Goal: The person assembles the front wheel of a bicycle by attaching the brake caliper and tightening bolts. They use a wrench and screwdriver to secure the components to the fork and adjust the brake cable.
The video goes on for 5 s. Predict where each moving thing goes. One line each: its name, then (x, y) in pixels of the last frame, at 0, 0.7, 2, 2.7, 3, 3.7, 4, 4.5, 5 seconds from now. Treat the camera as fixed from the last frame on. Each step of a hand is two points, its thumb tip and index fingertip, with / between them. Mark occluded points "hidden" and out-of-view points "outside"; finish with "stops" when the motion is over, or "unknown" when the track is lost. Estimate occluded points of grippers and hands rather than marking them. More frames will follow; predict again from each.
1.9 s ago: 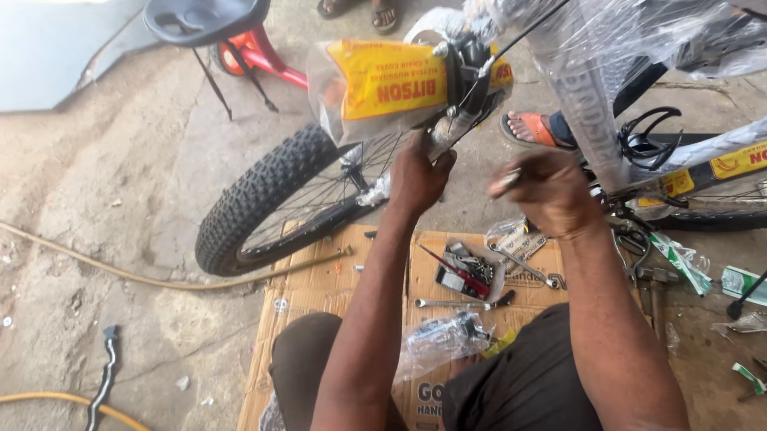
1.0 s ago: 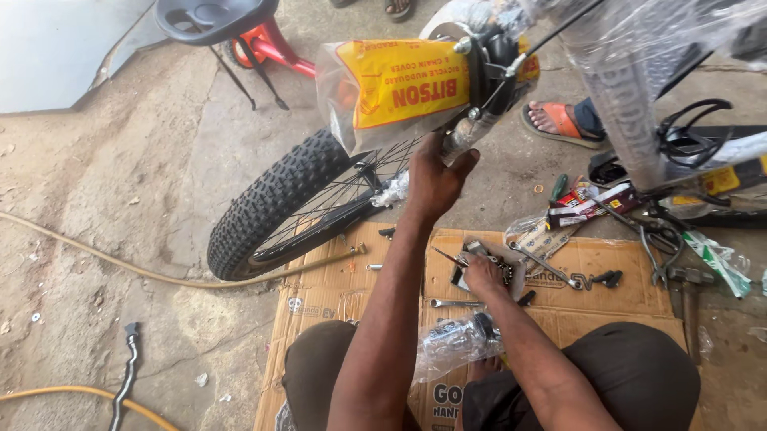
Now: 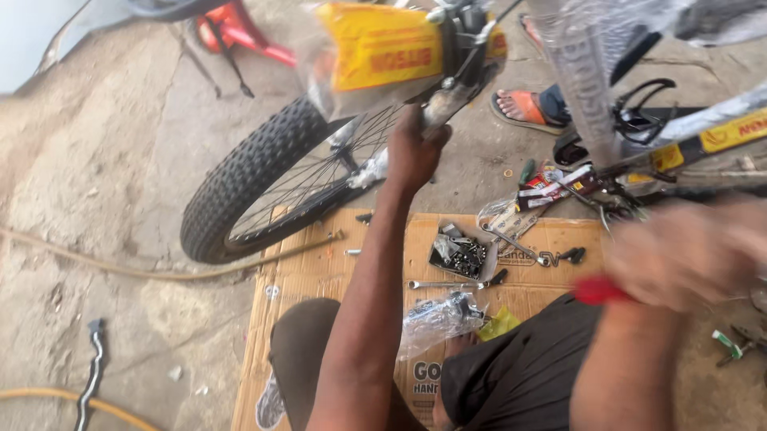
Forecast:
red-handled screwdriver: (602, 291) (480, 137) (465, 144) (464, 199) (453, 140) (458, 127) (463, 119) (572, 203) (465, 127)
silver combination wrench: hidden (495, 146) (478, 141) (452, 137) (452, 135) (452, 131) (459, 132) hidden hidden
left hand: (446, 128)/(430, 111) (450, 122)/(430, 104) (450, 135)/(425, 108) (439, 139)/(419, 111) (384, 118)/(385, 113) (400, 55)/(342, 32) (399, 66)/(352, 40) (573, 73)/(578, 58) (432, 102)/(426, 95)
right hand: (727, 251)/(673, 238) (496, 155)/(499, 145) (477, 158)/(482, 153) (444, 155)/(447, 156) (453, 154)/(453, 143) (451, 143)/(473, 146) (462, 141)/(481, 141) (476, 139)/(477, 131) (458, 148)/(469, 145)

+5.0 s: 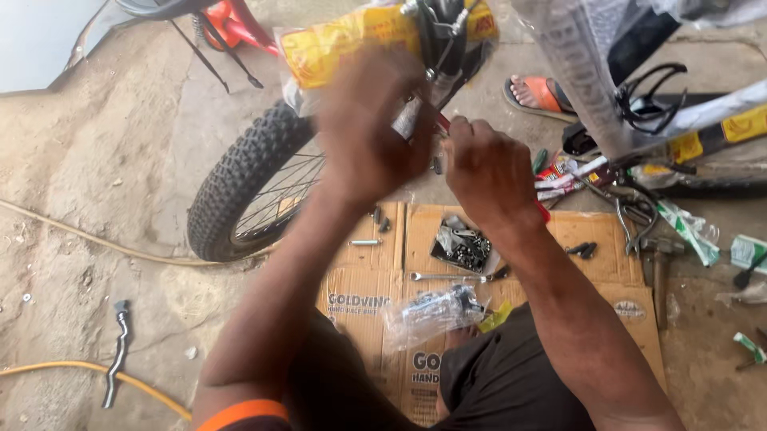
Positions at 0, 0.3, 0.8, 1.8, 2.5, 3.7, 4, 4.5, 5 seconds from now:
red-handled screwdriver: (445, 125) (432, 116) (433, 100) (449, 100) (426, 97) (443, 254) stops
silver combination wrench: hidden hidden (438, 117) (453, 114) hidden hidden hidden (462, 117) (443, 97)
bicycle front wheel with wrapped fork and yellow mudguard: (338, 144) (338, 144) (344, 147) (338, 126) (341, 133) (337, 127) (335, 126) (337, 135) (337, 135)
left hand: (410, 99)/(402, 94) (423, 189)/(423, 183) (375, 90)/(319, 62) (374, 81)/(323, 75) (357, 87)/(313, 59) (339, 92)/(326, 63) (335, 86)/(322, 54) (387, 113)/(382, 117) (393, 75)/(408, 90)
right hand: (448, 143)/(459, 140) (445, 137)/(456, 129) (442, 127)/(456, 125) (469, 108)/(478, 107) (433, 127)/(444, 128) (413, 84)/(436, 58) (408, 84)/(430, 59) (449, 131)/(459, 111) (441, 105)/(446, 98)

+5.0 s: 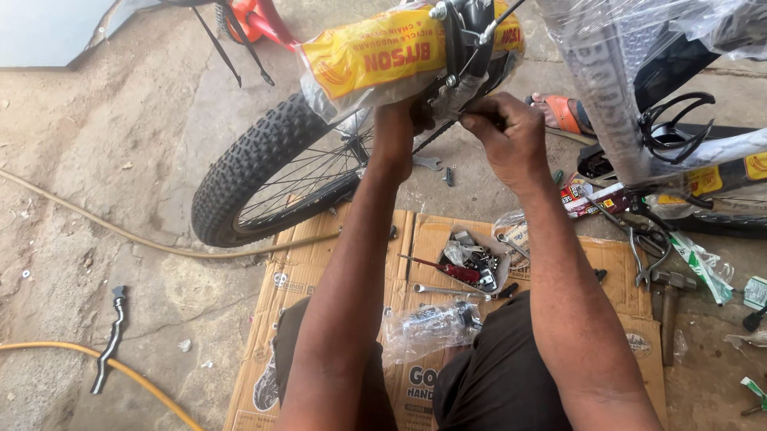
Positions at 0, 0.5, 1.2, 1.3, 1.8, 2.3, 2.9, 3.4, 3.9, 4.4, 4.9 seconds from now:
silver combination wrench: (465, 111) (481, 107) (473, 103) (472, 101) (468, 100) (460, 100) (455, 100) (522, 92) (523, 92) (539, 100) (523, 81)
left hand: (416, 85)/(429, 101) (419, 81)/(426, 99) (422, 88)/(436, 95) (422, 87)/(436, 97) (421, 83)/(435, 95) (419, 90)/(429, 107) (423, 95)/(434, 100) (434, 100)/(424, 84) (440, 85)/(439, 75) (413, 140)/(403, 122) (294, 112)/(270, 122)
right hand: (462, 120)/(468, 113) (481, 116)/(479, 111) (468, 105)/(488, 96) (466, 105)/(486, 96) (463, 104)/(486, 97) (459, 97)/(473, 88) (461, 95)/(474, 98) (523, 88)/(527, 100) (535, 91)/(537, 105) (513, 83)/(485, 93) (485, 76)/(462, 64)

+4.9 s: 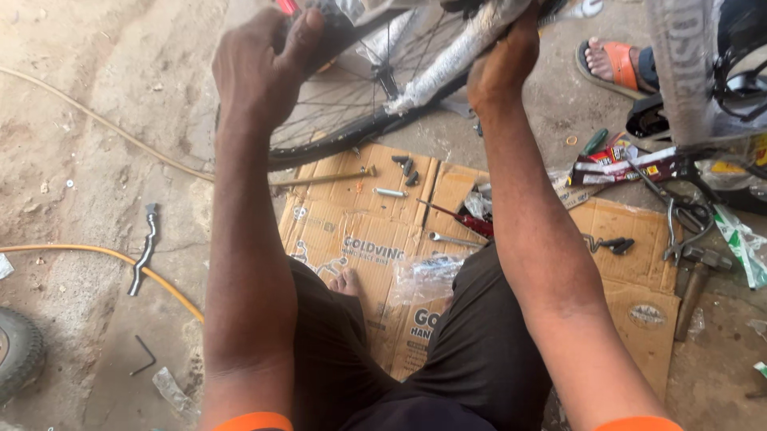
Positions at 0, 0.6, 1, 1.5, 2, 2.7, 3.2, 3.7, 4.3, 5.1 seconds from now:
silver combination wrench: (578, 11) outside (574, 16) (596, 19) (595, 55) (445, 54) (490, 86) outside (441, 19) outside
bicycle front wheel with wrapped fork and yellow mudguard: (383, 74) (406, 116) (407, 98) (411, 89) (417, 123) (394, 105) (401, 106) stops
left hand: (315, 22)/(292, 37) (434, 193)/(397, 180) (431, 128)/(390, 130) (410, 101)/(392, 113) outside outside (460, 11)/outside (448, 54)/(446, 14) (477, 33)/(476, 11) (467, 34)/(474, 9)
right hand: (533, 2)/outside outside outside outside (558, 23)/(560, 9) (425, 9)/outside (465, 18)/outside (456, 25)/(480, 22) (450, 32)/(467, 30) (437, 55)/(466, 17)

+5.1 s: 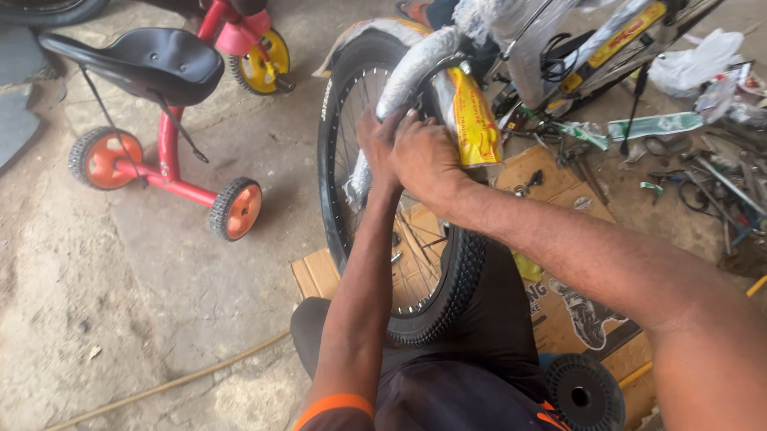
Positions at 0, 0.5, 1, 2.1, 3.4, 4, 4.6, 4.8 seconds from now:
silver combination wrench: (412, 108) (408, 99) hidden (372, 110) hidden outside (368, 115) (357, 121)
left hand: (416, 121)/(405, 105) (427, 128)/(411, 117) (400, 111)/(396, 95) (396, 109)/(387, 120) (386, 113)/(387, 104) (385, 104)/(392, 103) (398, 112)/(395, 103) (401, 115)/(393, 106)
right hand: (411, 145)/(415, 113) (430, 97)/(428, 96) (409, 86)/(418, 85) (390, 112)/(388, 106) outside outside (386, 116)/(368, 107) (379, 120)/(374, 113)

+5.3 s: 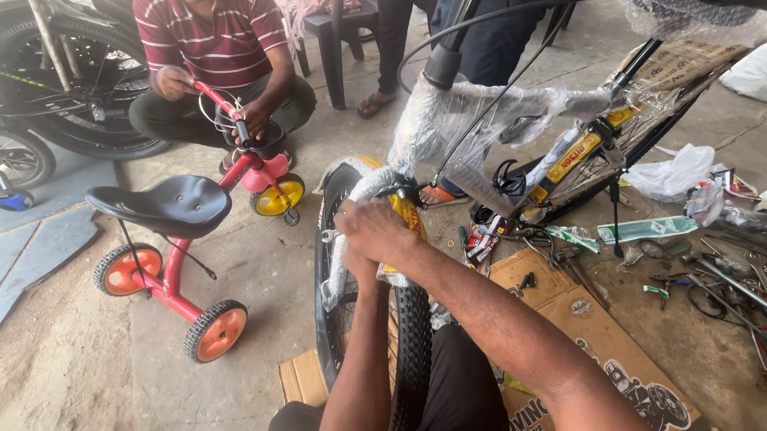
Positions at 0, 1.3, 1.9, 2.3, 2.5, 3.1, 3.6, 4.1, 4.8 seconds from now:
silver combination wrench: (332, 235) (344, 241) (433, 190) (351, 222) (343, 217) (348, 220) (352, 223) (367, 206) (352, 211)
small black brake pad: hidden hidden hidden hidden hidden hidden hidden (368, 229) (347, 252)
left hand: (373, 222)/(366, 221) (381, 229)/(378, 234) (367, 218)/(375, 215) (374, 225)/(373, 219) (370, 228)/(373, 223) (374, 220)/(372, 220) (378, 224)/(374, 212) (382, 230)/(381, 220) (348, 239)/(359, 241)
right hand: (349, 228)/(349, 225) (365, 233)/(366, 225) (395, 146)/(378, 134) (359, 215)/(348, 209) (360, 213)/(350, 212) (361, 212)/(357, 216) (361, 214)/(362, 215) (371, 198)/(367, 197) (367, 207)/(357, 204)

